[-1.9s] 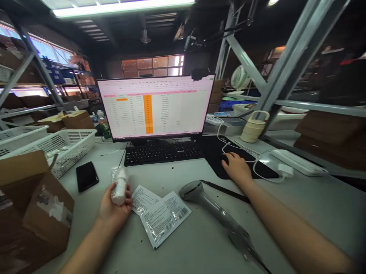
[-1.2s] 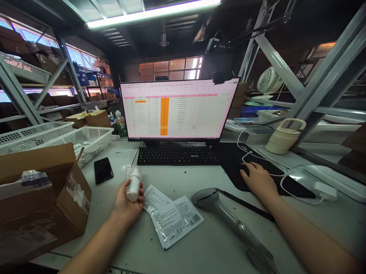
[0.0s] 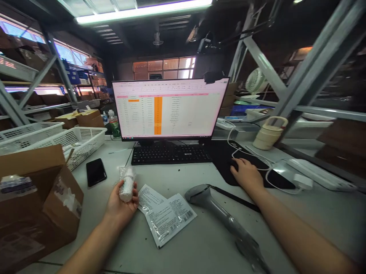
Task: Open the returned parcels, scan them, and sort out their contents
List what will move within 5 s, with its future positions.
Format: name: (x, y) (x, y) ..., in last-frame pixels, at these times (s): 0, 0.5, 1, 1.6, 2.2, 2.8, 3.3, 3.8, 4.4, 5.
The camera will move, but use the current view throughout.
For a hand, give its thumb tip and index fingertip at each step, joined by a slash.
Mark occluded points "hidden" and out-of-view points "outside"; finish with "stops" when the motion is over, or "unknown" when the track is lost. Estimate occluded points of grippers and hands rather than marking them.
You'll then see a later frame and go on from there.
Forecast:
white bottle in clear plastic bag: (127, 185) (126, 184) (126, 185) (126, 185) (126, 185) (126, 185) (127, 185) (129, 183) (131, 180) (133, 179)
black computer mouse: (240, 167) (244, 168) (243, 168) (243, 168) (243, 168) (243, 168) (244, 168) (240, 167) (240, 168) (244, 156)
right hand: (232, 165)/(233, 160) (235, 167)/(235, 162) (235, 167)/(235, 162) (235, 167)/(234, 162) (235, 167)/(235, 162) (235, 167)/(240, 161) (235, 167)/(238, 161) (231, 166)/(232, 162) (231, 166)/(233, 160) (238, 155)/(240, 150)

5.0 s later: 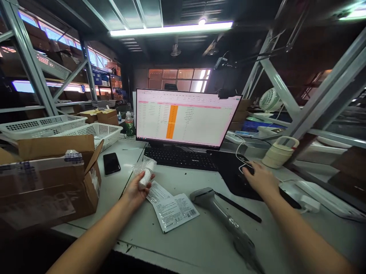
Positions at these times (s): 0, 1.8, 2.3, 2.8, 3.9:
white bottle in clear plastic bag: (146, 174) (144, 177) (127, 188) (131, 177) hidden
white foil sachets: (172, 208) (160, 207) (161, 203) (135, 200) hidden
large open cardboard box: (50, 183) (50, 183) (50, 183) (50, 183) (96, 175)
black computer mouse: (250, 170) (243, 183) (243, 183) (243, 183) hidden
left hand: (145, 173)/(148, 172) (143, 170)/(141, 169) (123, 181)/(127, 181) (137, 201)/(133, 176) (23, 223)/(18, 202)
right hand: (245, 168)/(247, 164) (175, 222)/(162, 196) (155, 197)/(160, 194) (133, 176)/(130, 178) unknown

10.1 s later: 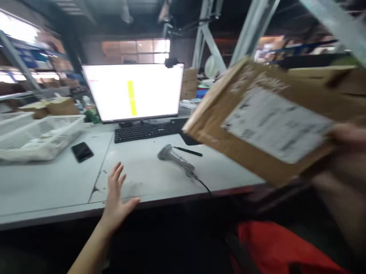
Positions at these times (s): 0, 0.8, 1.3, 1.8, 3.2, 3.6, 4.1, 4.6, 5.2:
small taped cardboard parcel: (269, 122) (103, 156) (102, 155) (103, 156) (103, 158) (104, 160) (122, 169) (120, 164) (120, 162)
gray barcode scanner: (176, 159) (170, 154) (148, 175) (160, 156) (170, 162) stops
black utility knife: (189, 151) (189, 151) (189, 151) (189, 151) hidden (182, 147) (154, 159) (139, 153) (140, 169)
left hand: (138, 196)/(121, 167) (80, 147)/(78, 139) (78, 145)/(78, 138) (82, 149)/(80, 141) (85, 159)/(81, 151) (91, 159)/(83, 150) (87, 166)/(84, 161) (128, 175)/(120, 158) (123, 172)/(125, 164)
right hand: (312, 123)/(268, 120) (166, 157)/(167, 146) (147, 183)/(144, 158) (159, 163)/(160, 146) (171, 136)/(169, 132) (188, 150)/(184, 146) (151, 150)/(148, 148) (141, 157)/(132, 150) (146, 175)/(140, 171)

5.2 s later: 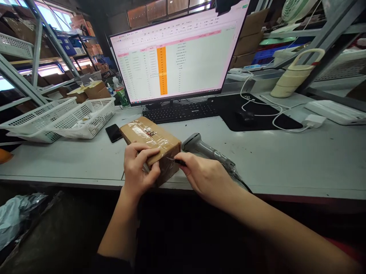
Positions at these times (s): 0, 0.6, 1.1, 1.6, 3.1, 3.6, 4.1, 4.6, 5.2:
small taped cardboard parcel: (152, 148) (153, 147) (154, 147) (156, 149) (158, 151) (157, 152) (142, 159) (156, 154) (159, 152)
black utility knife: (179, 161) (184, 161) (187, 157) (188, 162) (197, 156) (203, 181) (175, 151) (176, 133) (190, 173)
left hand: (155, 159)/(158, 150) (158, 156)/(164, 153) (155, 157)/(161, 154) (157, 156)/(162, 154) (159, 156)/(162, 156) (136, 136)/(129, 123) (139, 190)/(135, 185) (159, 169)/(150, 157) (161, 163)/(162, 155)
right hand: (181, 165)/(174, 159) (185, 162)/(170, 158) (189, 156)/(176, 152) (185, 161)/(174, 157) (189, 155)/(180, 150) (202, 168)/(188, 168) (169, 134)/(167, 140) (174, 134)/(169, 137) (194, 173)/(177, 169)

